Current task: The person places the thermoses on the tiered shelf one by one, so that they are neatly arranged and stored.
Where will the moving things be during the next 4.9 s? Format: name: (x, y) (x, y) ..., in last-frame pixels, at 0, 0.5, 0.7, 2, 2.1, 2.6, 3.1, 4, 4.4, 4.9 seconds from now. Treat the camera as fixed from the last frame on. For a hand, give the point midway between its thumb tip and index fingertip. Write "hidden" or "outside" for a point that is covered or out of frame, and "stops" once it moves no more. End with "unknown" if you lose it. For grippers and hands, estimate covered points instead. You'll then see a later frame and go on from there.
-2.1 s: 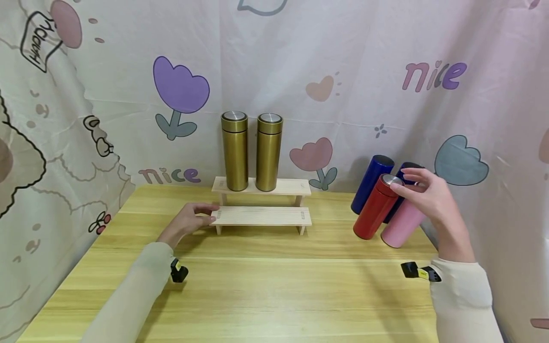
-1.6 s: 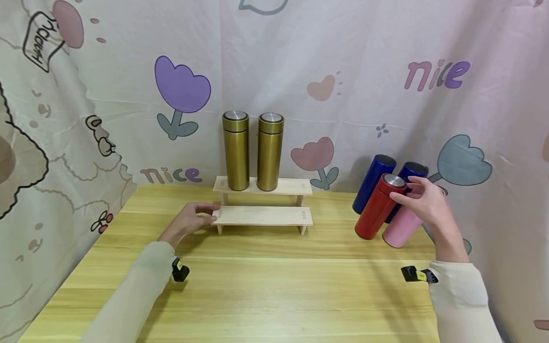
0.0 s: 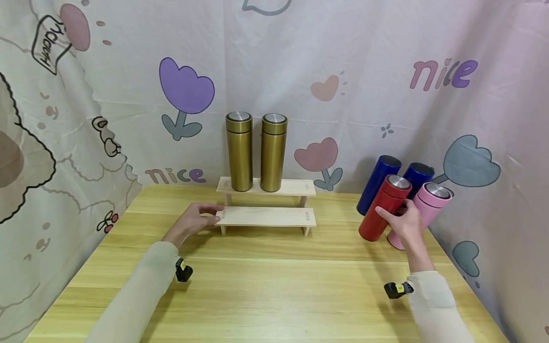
red thermos: (383, 208) (381, 206) (378, 203) (360, 185) (359, 184) (352, 176) (346, 172) (328, 162) (319, 158) (310, 155)
right hand: (386, 205) (384, 200) (382, 196) (362, 176) (361, 175) (352, 167) (346, 161) (327, 152) (318, 148) (308, 146)

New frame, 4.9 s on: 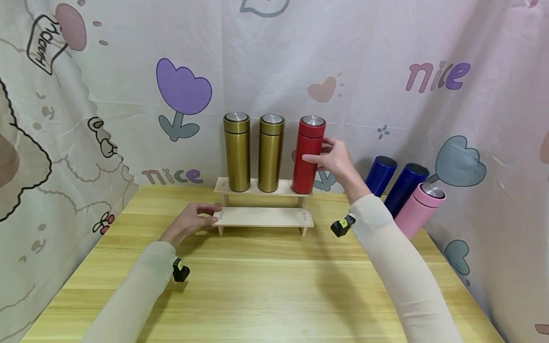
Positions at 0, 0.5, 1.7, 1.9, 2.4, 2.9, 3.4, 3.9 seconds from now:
right hand: (305, 147) (300, 146) (300, 146) (300, 147) (300, 149) (316, 159) (358, 174) (374, 189)

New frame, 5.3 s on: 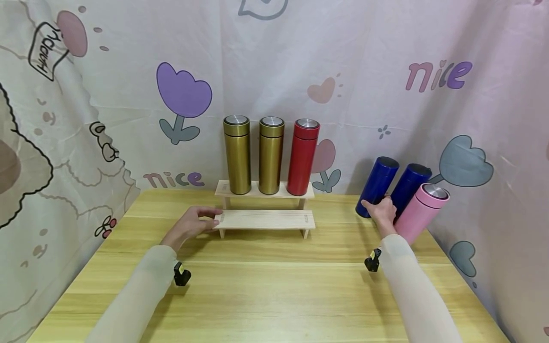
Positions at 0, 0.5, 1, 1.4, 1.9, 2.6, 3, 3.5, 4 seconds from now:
blue thermos: (377, 187) (377, 187) (376, 186) (368, 184) (361, 184) (349, 186) (340, 188) (329, 188) (314, 187)
right hand: (371, 198) (370, 200) (367, 203) (362, 197) (354, 198) (342, 202) (335, 205) (322, 205) (307, 205)

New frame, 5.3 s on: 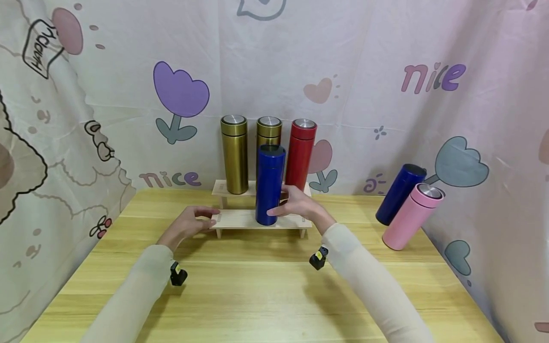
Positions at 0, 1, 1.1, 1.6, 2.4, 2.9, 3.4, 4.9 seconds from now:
blue thermos: (269, 185) (247, 187) (244, 187) (239, 187) (235, 188) stops
right hand: (262, 203) (240, 203) (239, 204) (234, 204) (228, 205) stops

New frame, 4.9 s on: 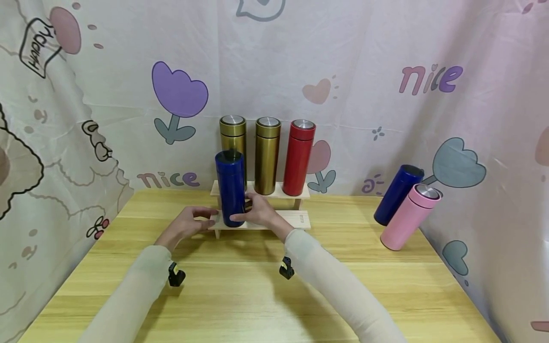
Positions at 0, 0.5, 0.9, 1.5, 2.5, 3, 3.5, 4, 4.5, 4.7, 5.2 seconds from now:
blue thermos: (398, 194) (398, 194) (398, 194) (398, 194) (398, 194) (398, 194) (396, 193) (395, 192) (384, 173) (374, 173) (353, 183)
right hand: (229, 209) (250, 204) (280, 188) (339, 158) (392, 159) (400, 165) unknown

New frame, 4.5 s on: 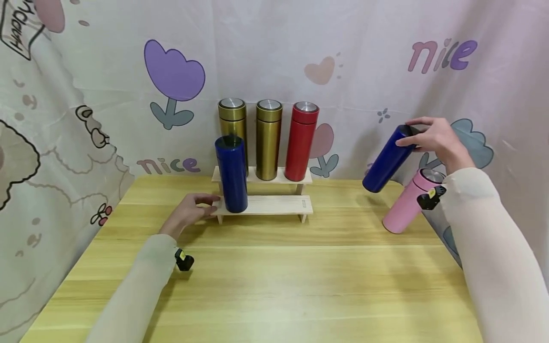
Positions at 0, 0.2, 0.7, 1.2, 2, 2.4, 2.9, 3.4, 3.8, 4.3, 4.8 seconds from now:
blue thermos: (389, 158) (380, 158) (358, 169) (349, 172) (320, 174) (302, 175) (288, 175) (281, 175) (276, 176) (274, 177) (271, 177)
right hand: (397, 132) (386, 131) (359, 140) (351, 142) (321, 143) (302, 146) (287, 147) (275, 148) (271, 148) (268, 147) (264, 148)

